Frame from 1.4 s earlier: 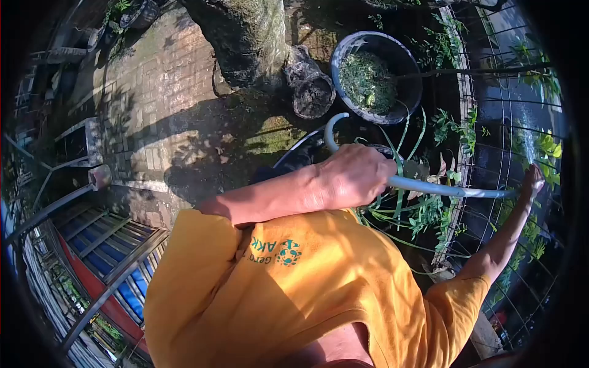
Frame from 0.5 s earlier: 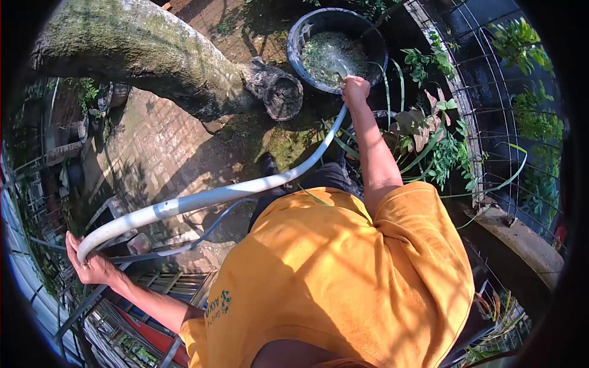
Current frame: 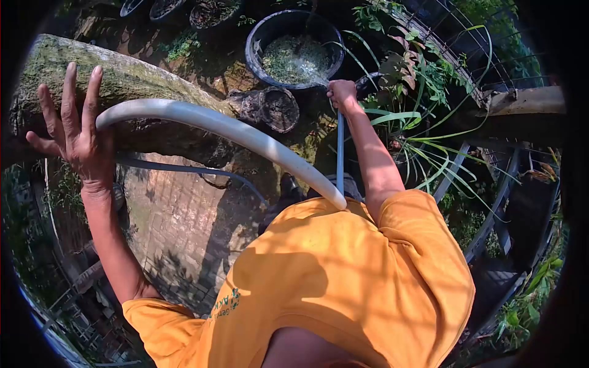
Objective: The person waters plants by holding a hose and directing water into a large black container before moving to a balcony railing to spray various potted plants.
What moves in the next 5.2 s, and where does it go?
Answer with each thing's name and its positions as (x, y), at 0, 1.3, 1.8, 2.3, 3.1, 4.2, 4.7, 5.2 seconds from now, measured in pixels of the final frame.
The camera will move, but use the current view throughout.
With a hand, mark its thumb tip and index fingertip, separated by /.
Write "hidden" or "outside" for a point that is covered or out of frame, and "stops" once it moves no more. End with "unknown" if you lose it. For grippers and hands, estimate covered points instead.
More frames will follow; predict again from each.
light blue garden hose: (262, 144) hidden hidden (376, 110) (339, 38) (334, 40) (327, 60) (329, 73)

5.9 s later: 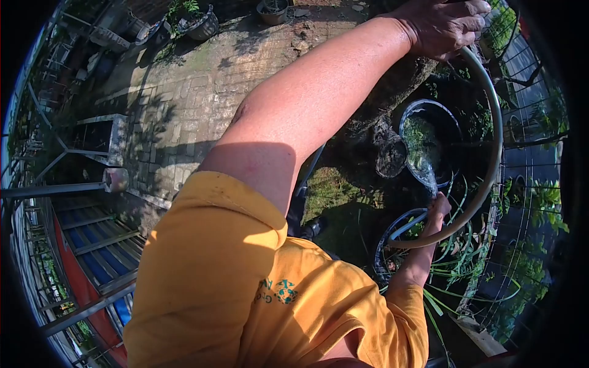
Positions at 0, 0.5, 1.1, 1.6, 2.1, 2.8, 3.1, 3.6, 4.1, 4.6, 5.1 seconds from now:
light blue garden hose: (479, 200) (454, 208) (424, 218) (421, 216) (410, 199) (380, 179) (402, 184) (390, 180) (379, 171) (398, 179) (400, 195)

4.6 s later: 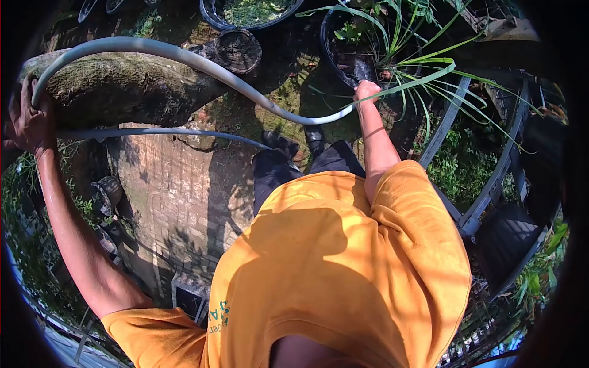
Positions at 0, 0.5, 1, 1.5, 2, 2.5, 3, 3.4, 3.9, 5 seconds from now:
light blue garden hose: (221, 75) (229, 84) (237, 74) (222, 74) (220, 69) (224, 81) (235, 66) (228, 79) (238, 90) (139, 211)
right hand: (362, 81)/(360, 85) (377, 74)/(375, 74) (385, 86)/(384, 88) (375, 69)/(376, 70) (366, 68)/(366, 67) (364, 71)/(364, 70) (383, 83)/(381, 81) (367, 93)/(366, 91) (369, 98)/(370, 97) (260, 112)/(260, 112)

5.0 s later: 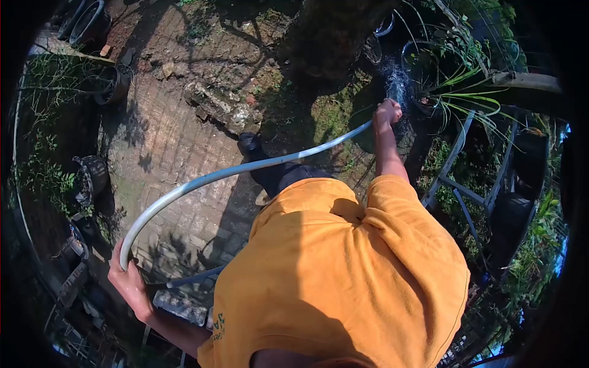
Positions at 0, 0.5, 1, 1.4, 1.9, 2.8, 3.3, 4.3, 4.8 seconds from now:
light blue garden hose: (239, 168) (199, 144) (129, 115) (112, 109) (107, 54) hidden hidden hidden hidden
left hand: (128, 265)/(121, 245) (100, 228)/(104, 231) (51, 165)/(60, 170) (51, 155)/(58, 161) (47, 100)/(52, 104) unknown
right hand: (389, 98)/(387, 98) (378, 92)/(381, 94) (335, 102)/(339, 102) (305, 88)/(308, 90) (250, 41)/(252, 39) outside unknown

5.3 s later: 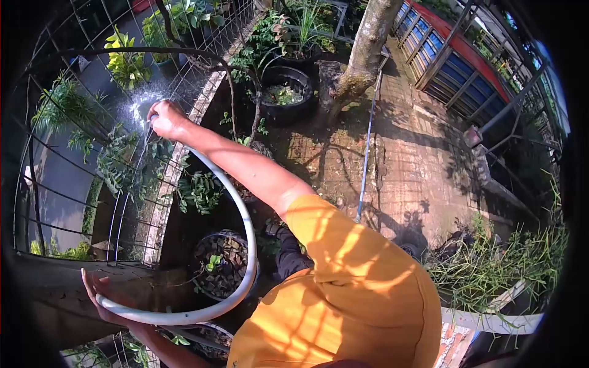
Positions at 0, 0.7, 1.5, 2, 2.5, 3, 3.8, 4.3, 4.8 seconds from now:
light blue garden hose: (248, 276) (176, 277) (124, 181) (143, 134) (143, 150) (150, 158) (153, 164) (154, 139) (156, 128)
left hand: (94, 294)/(83, 277) (96, 364)/(83, 362) (26, 222)/(17, 216) (60, 150)/(50, 151) (68, 152)/(69, 152) (72, 158)/(72, 154) (74, 165)/(74, 164) (74, 160)/(69, 165) (74, 161)/(69, 164)
right hand: (153, 120)/(149, 121) (112, 124)/(111, 125) (93, 106)/(92, 108) (103, 111)/(104, 113) (113, 102)/(112, 104) (122, 100)/(114, 101) (125, 100)/(123, 102) (126, 100)/(124, 102) (121, 102)/(122, 104)

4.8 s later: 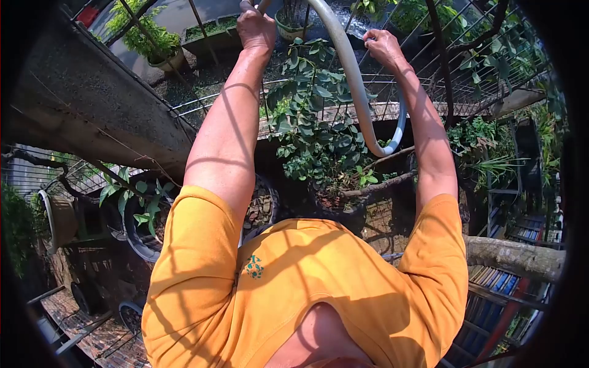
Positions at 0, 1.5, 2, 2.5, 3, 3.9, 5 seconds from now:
light blue garden hose: (364, 115) (326, 112) (312, 106) (313, 105) (312, 102) (316, 106) (318, 112)
left hand: (259, 12)/(249, 5) (253, 27)/(255, 22) (259, 22)/(259, 17) (256, 21)/(260, 14) (257, 20)/(258, 15) (260, 27)/(259, 19) (258, 27)/(254, 23)
right hand: (370, 42)/(365, 41) (360, 45)/(359, 44) (357, 44)/(356, 42) (351, 42)/(351, 40) (350, 42)/(349, 40) (345, 39)/(346, 38) (343, 36)/(343, 36)

